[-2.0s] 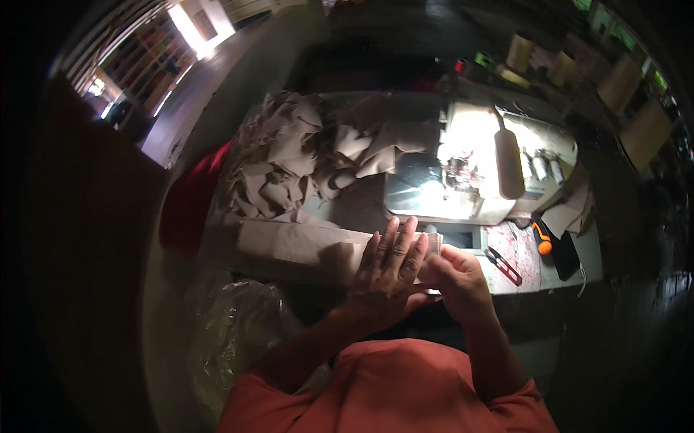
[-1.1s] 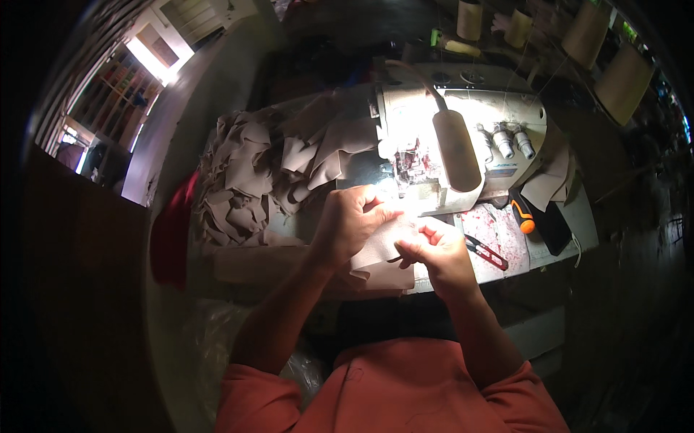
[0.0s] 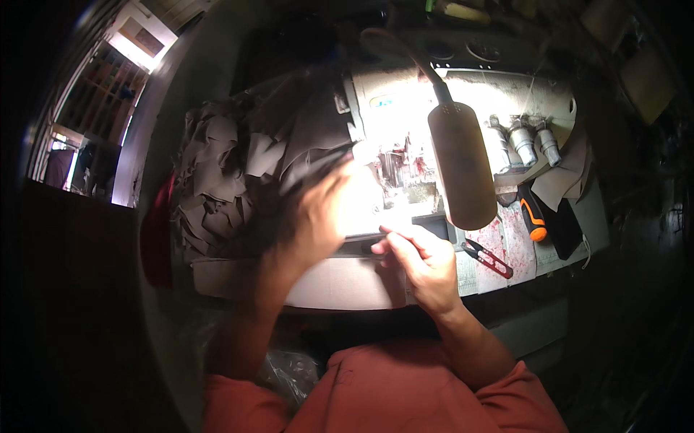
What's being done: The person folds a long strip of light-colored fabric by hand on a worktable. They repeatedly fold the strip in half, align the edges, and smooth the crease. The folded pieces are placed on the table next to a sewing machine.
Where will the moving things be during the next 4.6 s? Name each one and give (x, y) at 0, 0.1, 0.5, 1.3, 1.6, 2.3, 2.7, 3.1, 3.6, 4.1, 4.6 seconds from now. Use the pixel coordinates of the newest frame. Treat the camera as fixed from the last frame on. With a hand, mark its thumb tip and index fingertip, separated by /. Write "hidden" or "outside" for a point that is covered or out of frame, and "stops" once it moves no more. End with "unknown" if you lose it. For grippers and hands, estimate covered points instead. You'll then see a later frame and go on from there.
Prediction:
beige fabric strip: (342, 184) (327, 142) (320, 130) (320, 130) (320, 130) (320, 130) (320, 130) (320, 130) hidden hidden hidden
beige fabric strip: (320, 284) (320, 284) (311, 279) (271, 293) (308, 301) (363, 282) (371, 240) (364, 211) (313, 122) (320, 149) (320, 149)
beige fabric strip: hidden hidden hidden hidden (266, 275) (266, 275) (266, 275) (266, 275) (266, 275) (293, 272) (298, 275)
left hand: (352, 202)/(358, 183) (355, 179)/(359, 165) (313, 164)/(315, 147) (188, 278)/(197, 247) (374, 308)/(358, 258) (373, 239)/(366, 236) (370, 222)/(374, 214) (365, 209)/(369, 196) (341, 124)/(345, 109) (387, 270)/(380, 261) (384, 316)/(378, 298)
right hand: (396, 242)/(387, 227) (416, 243)/(407, 230) (408, 261)/(414, 258) (425, 281)/(413, 276) (403, 275)/(381, 274) (396, 276)/(388, 274) (397, 255)/(395, 235) (392, 239)/(384, 226) (407, 261)/(409, 250) (414, 260)/(418, 254) (400, 282)/(411, 276)

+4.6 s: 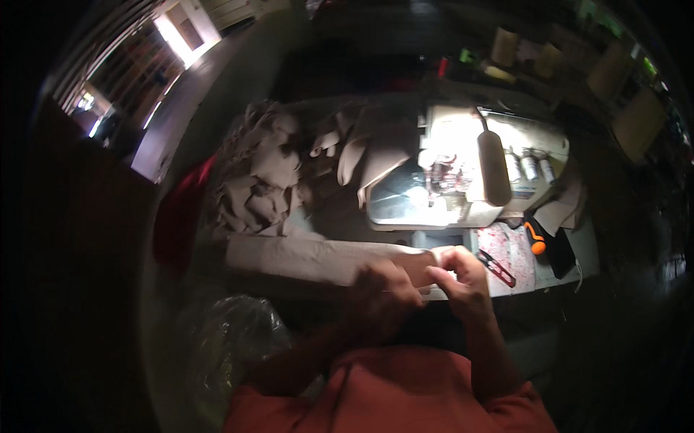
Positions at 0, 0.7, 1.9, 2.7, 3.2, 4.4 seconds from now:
beige fabric strip: (336, 261) (368, 266) (425, 279) (440, 308) (436, 310) (432, 323)
left hand: (414, 298)/(413, 278) (419, 300)/(403, 244) (424, 278)/(423, 262) (432, 312)/(442, 299) (423, 319)/(426, 310) (420, 330)/(413, 308)
right hand: (430, 271)/(440, 267) (421, 270)/(409, 266) (439, 289)/(444, 273) (450, 305)/(451, 298) (438, 324)/(445, 309) (438, 338)/(454, 331)

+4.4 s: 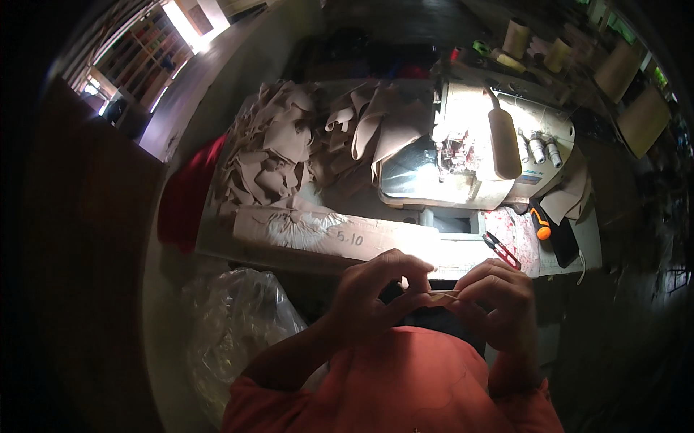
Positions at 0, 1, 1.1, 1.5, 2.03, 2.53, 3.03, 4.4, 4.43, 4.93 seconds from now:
beige fabric strip: (439, 298) (449, 293) (445, 293) (425, 285) (402, 251) (411, 214) (415, 200) (377, 134) stops
wrinkled fabric strip marked 5-10: (331, 234) (331, 234) (331, 234) (331, 234) (331, 234) (331, 234) (331, 234) (331, 234) (331, 234) (304, 232)
left hand: (429, 300)/(423, 276) (439, 292)/(441, 283) (432, 287)/(435, 281) (410, 264)/(413, 258) (412, 224)/(414, 209) (426, 193)/(428, 190) (425, 182)/(429, 177) (366, 239)/(367, 223) (371, 239)/(372, 223) (364, 262)/(366, 252)
right hand: (446, 309)/(462, 302) (466, 303)/(480, 296) (462, 301)/(474, 293) (447, 282)/(451, 272) (437, 253)/(434, 242) (435, 224)/(435, 218) (439, 214)/(433, 204) (413, 256)/(413, 224) (409, 255)/(408, 224) (404, 262)/(405, 255)

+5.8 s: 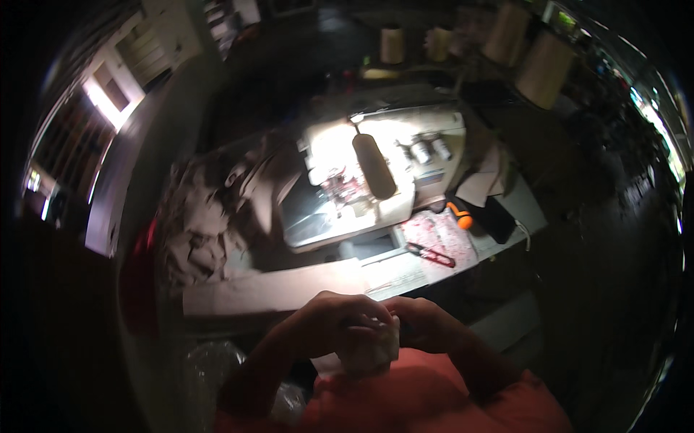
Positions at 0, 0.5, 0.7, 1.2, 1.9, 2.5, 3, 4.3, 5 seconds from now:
wrinkled fabric strip marked 5-10: (367, 349) (514, 183) hidden hidden hidden hidden hidden hidden hidden
beige fabric strip: (276, 290) (276, 290) (276, 290) (276, 290) (261, 296) (255, 295) (260, 295) (319, 248) (312, 228)
left hand: (368, 337)/(376, 315) (341, 333)/(337, 295) (345, 390)/(339, 350) outside (337, 283)/(331, 284) (324, 284)/(320, 285) (181, 289)/(183, 270) (328, 232)/(328, 223) (314, 236)/(318, 223)
right hand: (382, 354)/(362, 312) (523, 127)/(519, 116) (519, 102)/(521, 94) (445, 252)/(442, 245) (384, 274)/(386, 281) (342, 271)/(349, 272) (350, 267)/(343, 268) (339, 260)/(340, 248) (337, 247)/(330, 238)

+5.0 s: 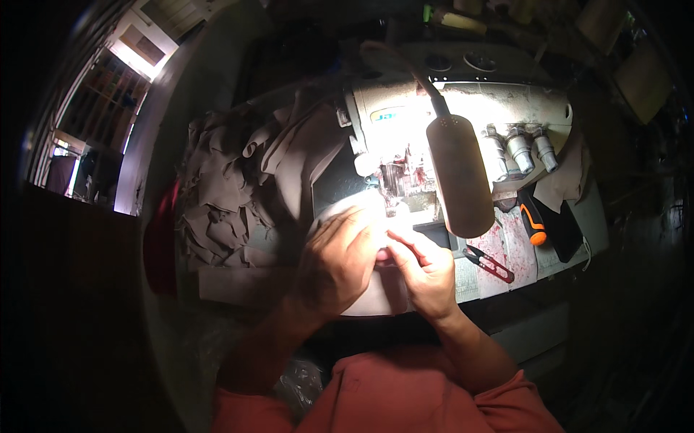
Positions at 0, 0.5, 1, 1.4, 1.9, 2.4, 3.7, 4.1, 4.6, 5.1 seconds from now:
beige fabric strip: (363, 216) (313, 131) (316, 153) (316, 153) (316, 153) (316, 153) (316, 153) (316, 153) hidden hidden
beige fabric strip: (276, 286) (314, 285) (291, 286) (300, 278) (352, 285) (371, 293) (370, 238) (367, 224) (333, 138) hidden
beige fabric strip: hidden hidden hidden hidden (262, 298) (262, 298) (262, 298) (262, 298) (262, 298) (364, 292)
left hand: (365, 232)/(372, 217) (328, 146)/(333, 126) (386, 304)/(388, 289) (221, 283)/(233, 260) (381, 315)/(372, 270) (376, 285)/(375, 276) (369, 212)/(374, 204) (373, 236)/(377, 223) (343, 176)/(341, 166) (335, 263)/(339, 247)
right hand: (392, 247)/(385, 233) (405, 271)/(410, 264) (411, 286)/(417, 285) (410, 282)/(413, 274) (406, 284)/(389, 277) (390, 305)/(389, 293) (395, 251)/(393, 236) (395, 252)/(390, 238) (418, 260)/(417, 244) (380, 272)/(392, 268)

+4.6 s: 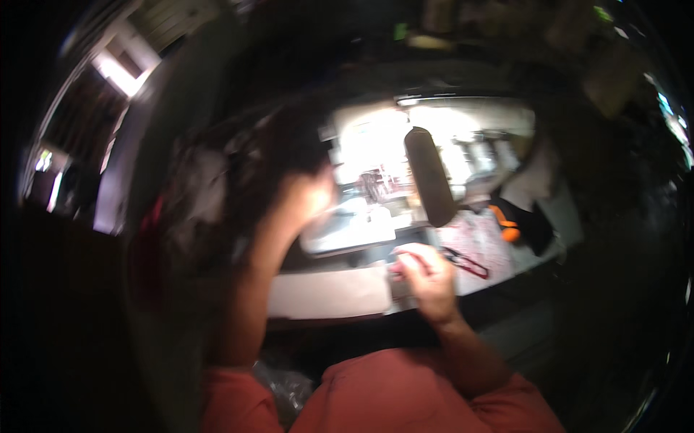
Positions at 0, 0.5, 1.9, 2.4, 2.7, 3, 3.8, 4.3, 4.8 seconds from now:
beige fabric strip: (309, 157) hidden (293, 179) (293, 179) (293, 179) (293, 179) (293, 179) hidden hidden
beige fabric strip: (309, 294) (343, 294) (269, 306) (308, 319) (338, 324) (342, 306) (347, 241) (303, 164) (278, 178)
beige fabric strip: hidden hidden hidden (252, 301) (252, 301) (252, 301) (252, 301) (252, 301) (288, 299)
left hand: (320, 192)/(317, 183) (317, 272)/(320, 256) (194, 302)/(206, 280) (380, 332)/(353, 279) (351, 293)/(352, 278) (349, 271)/(343, 270) (344, 222)/(348, 212) (324, 178)/(326, 159) (372, 335)/(372, 326)
right hand: (395, 263)/(393, 248) (360, 277)/(372, 272) (376, 286)/(373, 286) (371, 302)/(357, 291) (363, 315)/(354, 303) (370, 304)/(365, 293) (371, 255)/(364, 241) (398, 267)/(393, 258) (385, 287)/(395, 283)

